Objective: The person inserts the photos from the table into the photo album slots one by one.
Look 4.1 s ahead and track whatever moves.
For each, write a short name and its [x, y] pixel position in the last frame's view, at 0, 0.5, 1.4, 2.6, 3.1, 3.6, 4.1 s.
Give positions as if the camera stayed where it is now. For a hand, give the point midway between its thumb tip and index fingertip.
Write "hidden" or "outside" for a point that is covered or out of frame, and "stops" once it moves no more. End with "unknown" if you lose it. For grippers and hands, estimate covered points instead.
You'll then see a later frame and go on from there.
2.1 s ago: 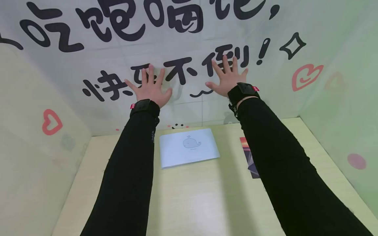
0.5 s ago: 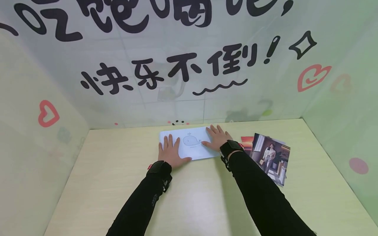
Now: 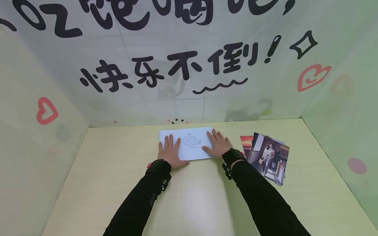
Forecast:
light blue photo album: [188, 144] [192, 145] [200, 144] [196, 141] [182, 143] [174, 143] [167, 145]
right hand: [203, 138] [214, 136] [219, 131] [190, 101] [191, 118] [196, 141] [198, 146]

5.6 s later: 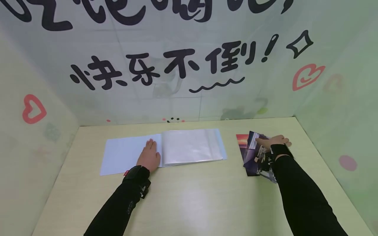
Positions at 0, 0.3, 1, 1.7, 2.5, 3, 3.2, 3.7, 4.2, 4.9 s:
light blue photo album: [163, 149] [168, 150] [175, 150] stops
photo of standing woman in white: hidden hidden [264, 154] [274, 144] [217, 122] [190, 127] [175, 121] [148, 140] [145, 149] [154, 148]
left hand: [155, 146] [160, 146] [167, 147] [159, 143] [161, 125] [167, 129] [154, 125] [130, 138] [129, 148] [138, 147]

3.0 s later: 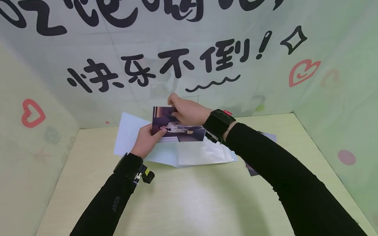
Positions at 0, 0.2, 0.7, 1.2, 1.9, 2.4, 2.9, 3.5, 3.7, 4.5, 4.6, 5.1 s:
photo of standing woman in white: [178, 125] [164, 120] [143, 141] [141, 150] [150, 149] [164, 147] [173, 147] [188, 148] [190, 148] [195, 147] stops
left hand: [164, 129] [152, 125] [129, 139] [128, 149] [137, 147] [150, 145] [155, 143] [166, 142] [170, 143] [176, 146] stops
right hand: [170, 109] [177, 100] [196, 136] [205, 146] unknown

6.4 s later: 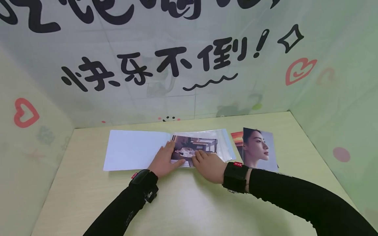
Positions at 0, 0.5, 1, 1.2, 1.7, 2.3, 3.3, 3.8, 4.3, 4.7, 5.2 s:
photo of standing woman in white: [194, 149] [184, 132] [159, 136] [149, 140] [143, 145] [143, 149] stops
close-up portrait photo: [260, 150] [260, 150] [260, 150] [260, 150] [260, 150] [260, 150] [260, 150] [258, 150] [258, 150] [258, 149] [253, 135]
left hand: [177, 149] [176, 148] [163, 149] [154, 145] [126, 144] [120, 151] [145, 147] [151, 147] unknown
right hand: [194, 161] [184, 145] [168, 120] [171, 111] [191, 134] [200, 147] [217, 133] [258, 141] unknown

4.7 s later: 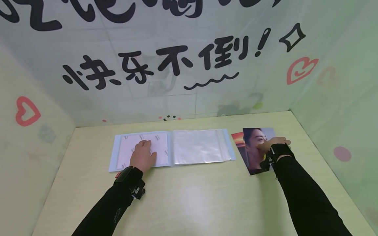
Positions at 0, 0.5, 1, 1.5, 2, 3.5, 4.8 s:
close-up portrait photo: [259, 148] [255, 133] [213, 116] [192, 121] [185, 137] [189, 141] [175, 145]
left hand: [151, 145] [165, 139] [182, 128] [178, 129] [167, 137] [144, 144] [145, 144]
right hand: [263, 143] [265, 121] [221, 110] [202, 118] [199, 120] [201, 135] [194, 132]

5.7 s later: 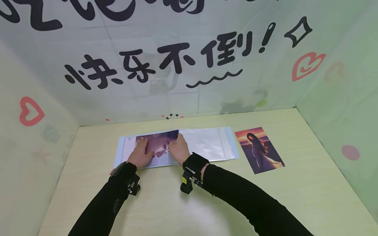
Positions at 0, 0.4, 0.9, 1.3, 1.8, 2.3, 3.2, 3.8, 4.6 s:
close-up portrait photo: [158, 147] [153, 148] [148, 150] stops
sunset photo: [260, 150] [260, 150] [260, 150] [260, 150] [260, 150] [257, 151] [261, 151] [262, 146] [204, 132]
left hand: [148, 144] [149, 144] [149, 144] [150, 145] [149, 145] [150, 145] [149, 145] [150, 143] [187, 123]
right hand: [174, 136] [169, 138] [163, 141] [165, 140] [207, 118] [254, 132] [261, 144] [262, 135] [200, 122]

